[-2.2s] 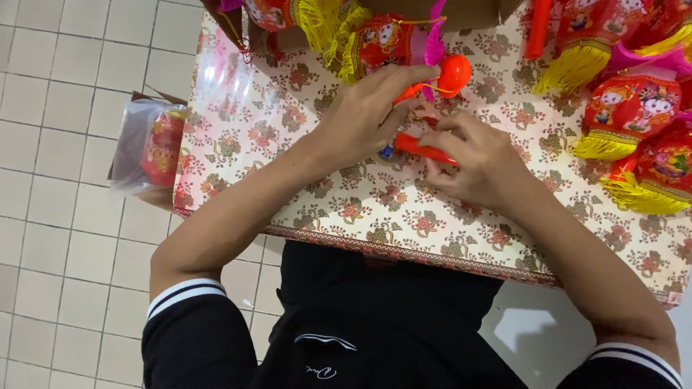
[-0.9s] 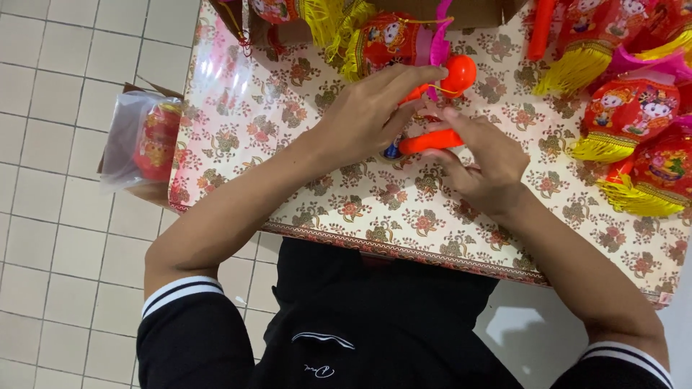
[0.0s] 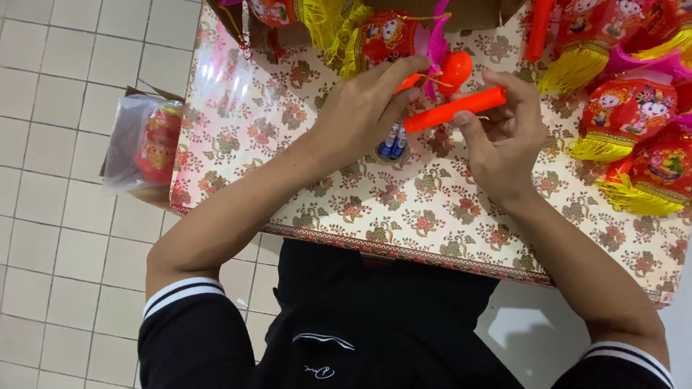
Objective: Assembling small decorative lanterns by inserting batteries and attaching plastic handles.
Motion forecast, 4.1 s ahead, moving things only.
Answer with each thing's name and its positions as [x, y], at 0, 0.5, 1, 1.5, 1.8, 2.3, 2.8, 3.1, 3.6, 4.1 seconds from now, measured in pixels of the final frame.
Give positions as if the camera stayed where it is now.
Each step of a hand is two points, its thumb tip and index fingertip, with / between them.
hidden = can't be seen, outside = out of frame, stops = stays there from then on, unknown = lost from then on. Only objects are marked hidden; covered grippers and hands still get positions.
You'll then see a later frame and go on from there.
orange plastic tube handle: [455, 110] [488, 107] [450, 135] [454, 132] [475, 138] [497, 159] [460, 190] [466, 188] [475, 151] [458, 119]
left hand: [412, 89]/[426, 65] [418, 95]/[409, 96] [415, 114]/[416, 105] [409, 99]/[414, 98] [421, 125]/[451, 109] [439, 144]/[437, 117] [432, 144]/[447, 131] [434, 142]/[446, 132] [429, 141]/[442, 117] [423, 122]/[429, 94]
right hand: [460, 107]/[487, 78] [501, 99]/[522, 72] [436, 138]/[434, 111] [436, 128]/[445, 127] [442, 131]/[443, 124] [480, 175]/[495, 148] [458, 242]/[469, 211] [463, 233]/[477, 202] [472, 171]/[489, 166] [465, 121]/[462, 116]

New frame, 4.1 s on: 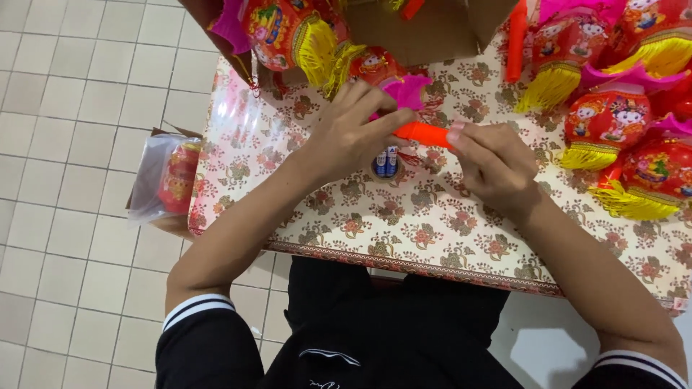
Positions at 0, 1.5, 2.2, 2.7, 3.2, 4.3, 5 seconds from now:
orange plastic tube handle: [441, 137] [456, 128] [447, 130] [443, 135] [448, 157] [447, 134] [489, 107]
left hand: [411, 142]/[413, 117] [411, 133]/[411, 108] [412, 135]/[410, 109] [411, 138]/[410, 115] [413, 144]/[419, 139] [406, 132]/[411, 95] [378, 110]/[403, 70]
right hand: [448, 139]/[445, 134] [491, 115]/[476, 147] [448, 146]/[448, 118] [449, 143]/[446, 131] [455, 143]/[441, 168] [449, 138]/[441, 141] [496, 109]/[472, 117]

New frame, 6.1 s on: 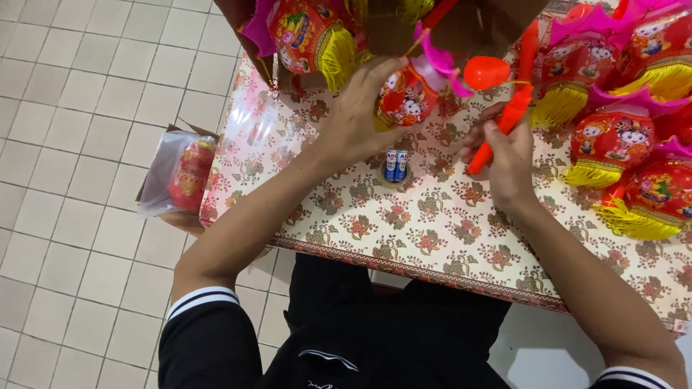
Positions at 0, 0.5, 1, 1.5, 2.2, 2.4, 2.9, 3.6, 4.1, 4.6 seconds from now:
red lantern with pink canopy and yellow tassel: [411, 94] [421, 101] [449, 135] [491, 108] [528, 100] [497, 111] [524, 93] [524, 96] [502, 108] [490, 123]
orange plastic tube handle: [496, 135] [489, 138] [503, 156] [524, 144] [560, 129] [532, 141] [542, 135] [544, 137] [531, 142] [543, 170]
left hand: [420, 131]/[401, 62] [415, 125]/[409, 66] [438, 172]/[443, 90] [427, 140]/[425, 125] [417, 137]/[426, 137] [435, 157]/[431, 125] [430, 147]/[431, 142] [419, 144]/[422, 147] [416, 131]/[424, 135] [425, 146]/[417, 142]
right hand: [491, 123]/[504, 88] [485, 126]/[470, 116] [460, 172]/[466, 141] [521, 126]/[520, 92] [573, 119]/[533, 83] [535, 132]/[508, 91] [564, 109]/[521, 81] [567, 118]/[541, 79] [551, 121]/[523, 90] [512, 159]/[540, 108]

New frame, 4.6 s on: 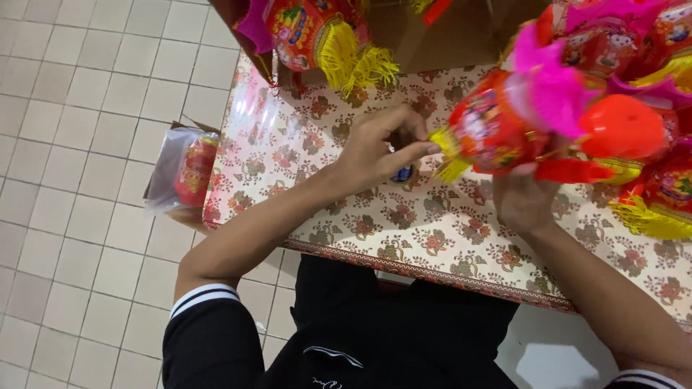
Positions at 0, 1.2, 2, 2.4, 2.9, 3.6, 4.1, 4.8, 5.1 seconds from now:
red lantern with pink canopy and yellow tassel: [500, 121] [537, 103] [484, 125] [518, 111] [524, 115] [496, 133] [454, 136] [418, 120] [418, 121]
orange plastic tube handle: [557, 171] [569, 157] [529, 175] [552, 161] [564, 164] [547, 182] [514, 194] [477, 169] [508, 137]
left hand: [431, 147]/[422, 142] [432, 151]/[426, 150] [433, 165]/[424, 149] [435, 163]/[437, 159] [432, 166]/[431, 162] [434, 174]/[417, 160] [437, 195]/[431, 107] [424, 147]/[407, 87] [418, 162]/[405, 96]
right hand: [524, 159]/[555, 105] [569, 149]/[604, 101] [494, 154]/[520, 110] [537, 139]/[584, 98] [544, 142]/[590, 96] [495, 175]/[521, 137] [439, 199]/[453, 185] [450, 149]/[465, 128] [468, 139]/[489, 139]

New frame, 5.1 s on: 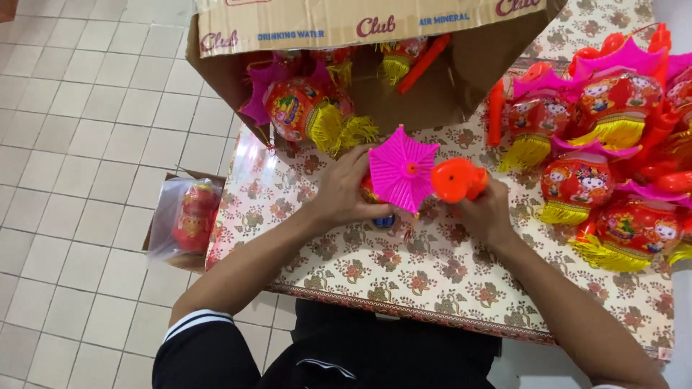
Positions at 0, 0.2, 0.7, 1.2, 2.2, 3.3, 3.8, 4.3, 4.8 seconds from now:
red lantern with pink canopy and yellow tassel: [398, 175] [401, 173] [401, 171] [417, 195] [404, 173] [420, 184] [430, 174] [419, 177] [416, 185]
orange plastic tube handle: [476, 186] [473, 173] [469, 185] [469, 184] [468, 182] [487, 186] [506, 194] [493, 193] [485, 196]
left hand: [399, 211]/[385, 156] [400, 209]/[388, 155] [405, 210]/[391, 154] [412, 231]/[406, 177] [409, 206]/[390, 153] [413, 217]/[409, 167] [405, 234]/[406, 163] [407, 204]/[408, 196] [405, 196]/[391, 200]
right hand: [442, 188]/[461, 187] [452, 180]/[459, 176] [445, 179]/[475, 148] [437, 225]/[434, 218] [479, 192]/[489, 182] [441, 218]/[437, 216] [441, 198]/[432, 222] [433, 204]/[424, 221] [424, 217]/[422, 232]

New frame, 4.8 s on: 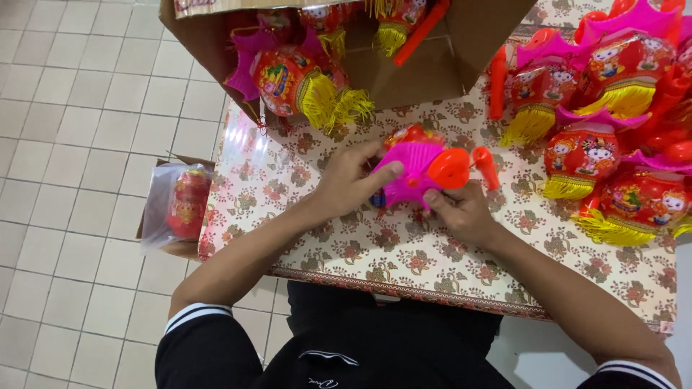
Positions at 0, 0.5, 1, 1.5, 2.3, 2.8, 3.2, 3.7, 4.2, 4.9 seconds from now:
red lantern with pink canopy and yellow tassel: [414, 160] [421, 163] [417, 165] [411, 167] [407, 173] [416, 167] [419, 170] [413, 166] [412, 176] [414, 180]
orange plastic tube handle: [487, 171] [481, 156] [479, 161] [461, 171] [456, 174] [479, 165] [497, 171] [495, 150] [493, 130] [496, 137]
left hand: [404, 171]/[388, 176] [397, 164]/[390, 187] [392, 157]/[376, 187] [387, 161]/[386, 175] [400, 182]/[394, 174] [369, 152]/[394, 147] [415, 203]/[415, 132] [406, 210]/[406, 137] [404, 210]/[425, 151] [399, 205]/[430, 156]
right hand: [423, 194]/[421, 210] [441, 179]/[440, 200] [436, 189]/[438, 207] [418, 205]/[424, 212] [418, 210]/[417, 210] [439, 183]/[438, 208] [432, 183]/[439, 216] [480, 164]/[469, 157] [450, 186]/[470, 139] [454, 177]/[479, 148]

